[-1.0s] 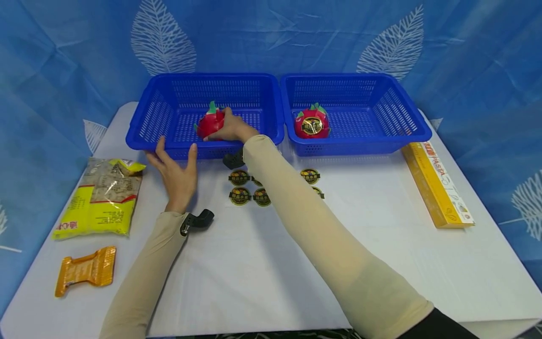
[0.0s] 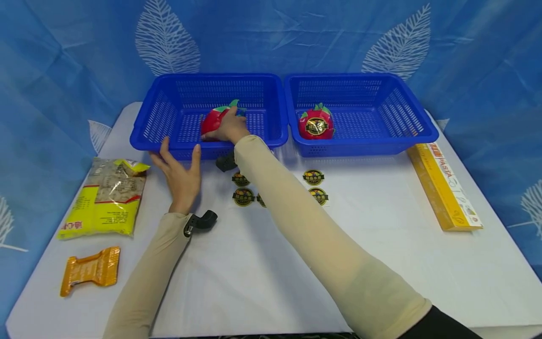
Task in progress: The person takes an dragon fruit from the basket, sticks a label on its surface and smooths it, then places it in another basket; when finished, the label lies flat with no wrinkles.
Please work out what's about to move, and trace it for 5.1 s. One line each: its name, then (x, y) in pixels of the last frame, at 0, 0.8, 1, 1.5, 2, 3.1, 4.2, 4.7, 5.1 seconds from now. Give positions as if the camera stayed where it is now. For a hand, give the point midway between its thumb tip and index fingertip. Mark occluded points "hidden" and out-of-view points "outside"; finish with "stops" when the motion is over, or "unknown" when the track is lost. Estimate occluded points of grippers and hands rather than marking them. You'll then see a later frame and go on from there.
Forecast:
red dragon fruit with green tips: (217, 122) (216, 122) (215, 122) (216, 122) (213, 121) (225, 105) (272, 199) (268, 228) (270, 236)
right hand: (220, 119) (215, 119) (216, 121) (220, 122) (218, 118) (233, 105) (279, 206) (275, 235) (276, 244)

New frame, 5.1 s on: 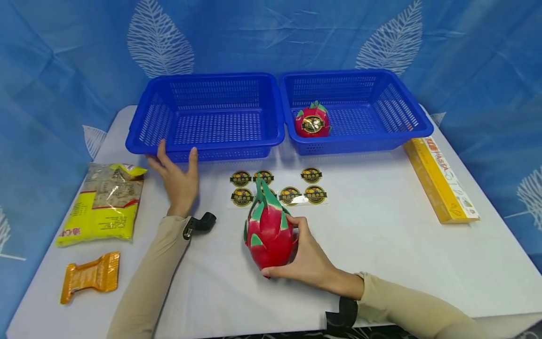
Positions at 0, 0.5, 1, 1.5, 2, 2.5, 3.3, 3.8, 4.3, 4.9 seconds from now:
red dragon fruit with green tips: (269, 235) (269, 235) (263, 236) (252, 238) stops
left hand: (178, 144) (178, 144) (180, 149) (237, 172) (246, 185) (246, 186) (246, 186) (246, 186) (246, 185) (232, 172)
right hand: (275, 243) (275, 243) (273, 240) (291, 210) (319, 184) (328, 171) (319, 166) (318, 169) (318, 171) (310, 172)

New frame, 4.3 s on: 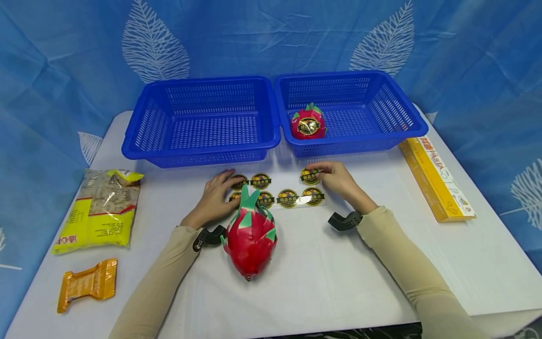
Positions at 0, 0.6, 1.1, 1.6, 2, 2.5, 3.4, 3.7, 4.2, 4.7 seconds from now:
red dragon fruit with green tips: (250, 241) (250, 241) (251, 241) (250, 240) (260, 218) (268, 198) (267, 196) (270, 195) stops
round black and gold label: (310, 175) (304, 178) (289, 198) (285, 202) (292, 195) (288, 203) (290, 208) stops
left hand: (243, 188) (229, 175) (258, 211) (261, 214) (263, 193) (264, 172) (262, 172) (260, 173) (260, 177) (259, 178)
right hand: (315, 172) (307, 173) (292, 190) (287, 196) (290, 189) (286, 198) (283, 207) (287, 198) (287, 186) (284, 188)

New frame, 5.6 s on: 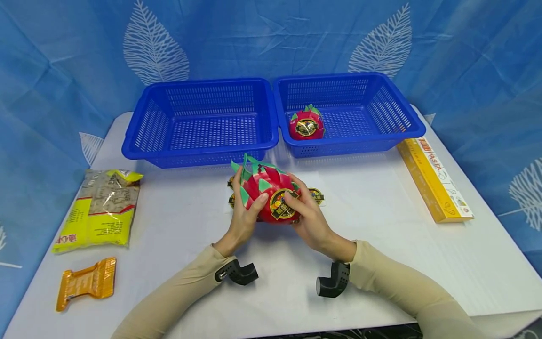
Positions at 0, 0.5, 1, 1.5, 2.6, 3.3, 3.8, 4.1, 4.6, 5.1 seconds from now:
red dragon fruit with green tips: (270, 194) (270, 195) (269, 194) (272, 199) (284, 215) (324, 172) (358, 100) (352, 107) (345, 121) (341, 124)
round black and gold label: (284, 204) (282, 205) (280, 207) (282, 214) (293, 240) (332, 196) (362, 110) (352, 113) (343, 128) (340, 129)
left hand: (255, 178) (255, 178) (253, 179) (257, 181) (280, 196) (279, 164) (297, 138) stops
right hand: (286, 183) (289, 182) (289, 183) (285, 185) (290, 211) (334, 166) (368, 86) (358, 91) (349, 109) (345, 113)

